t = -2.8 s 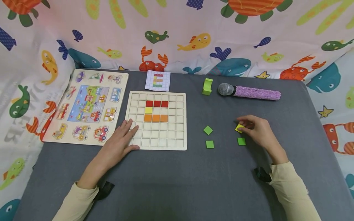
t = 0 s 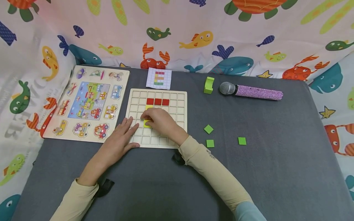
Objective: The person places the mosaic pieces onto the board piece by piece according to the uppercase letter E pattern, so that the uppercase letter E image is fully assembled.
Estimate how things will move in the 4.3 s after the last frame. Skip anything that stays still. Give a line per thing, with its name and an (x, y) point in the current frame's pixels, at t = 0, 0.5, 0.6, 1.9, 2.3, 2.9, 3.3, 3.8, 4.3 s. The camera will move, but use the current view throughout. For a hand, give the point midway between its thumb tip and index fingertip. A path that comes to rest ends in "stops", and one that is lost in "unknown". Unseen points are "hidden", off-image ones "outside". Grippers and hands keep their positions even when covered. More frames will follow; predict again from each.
green square tile: (209, 129) (209, 129) (209, 129) (211, 129) (201, 129) (165, 132) (150, 131) (146, 132) (146, 132)
right hand: (145, 121) (146, 121) (147, 122) (208, 129) (199, 126) (164, 129) (148, 129) (144, 129) (144, 129)

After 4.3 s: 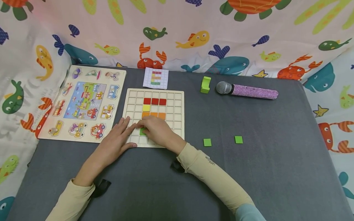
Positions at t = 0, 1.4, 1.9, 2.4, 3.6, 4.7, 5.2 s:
green square tile: (207, 142) (208, 142) (204, 139) (182, 131) (152, 131) stops
right hand: (141, 129) (206, 140) (201, 135) (181, 128) (151, 129) (201, 123) (231, 133)

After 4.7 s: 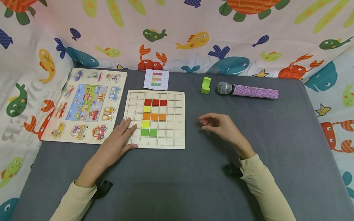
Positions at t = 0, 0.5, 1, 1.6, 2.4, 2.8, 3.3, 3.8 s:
green square tile: (240, 140) (240, 140) (240, 140) (218, 137) (164, 131) (162, 130) (162, 133) (162, 133)
right hand: (201, 123) (232, 134) (238, 137) (219, 131) (166, 127) (161, 126) (161, 129) unknown

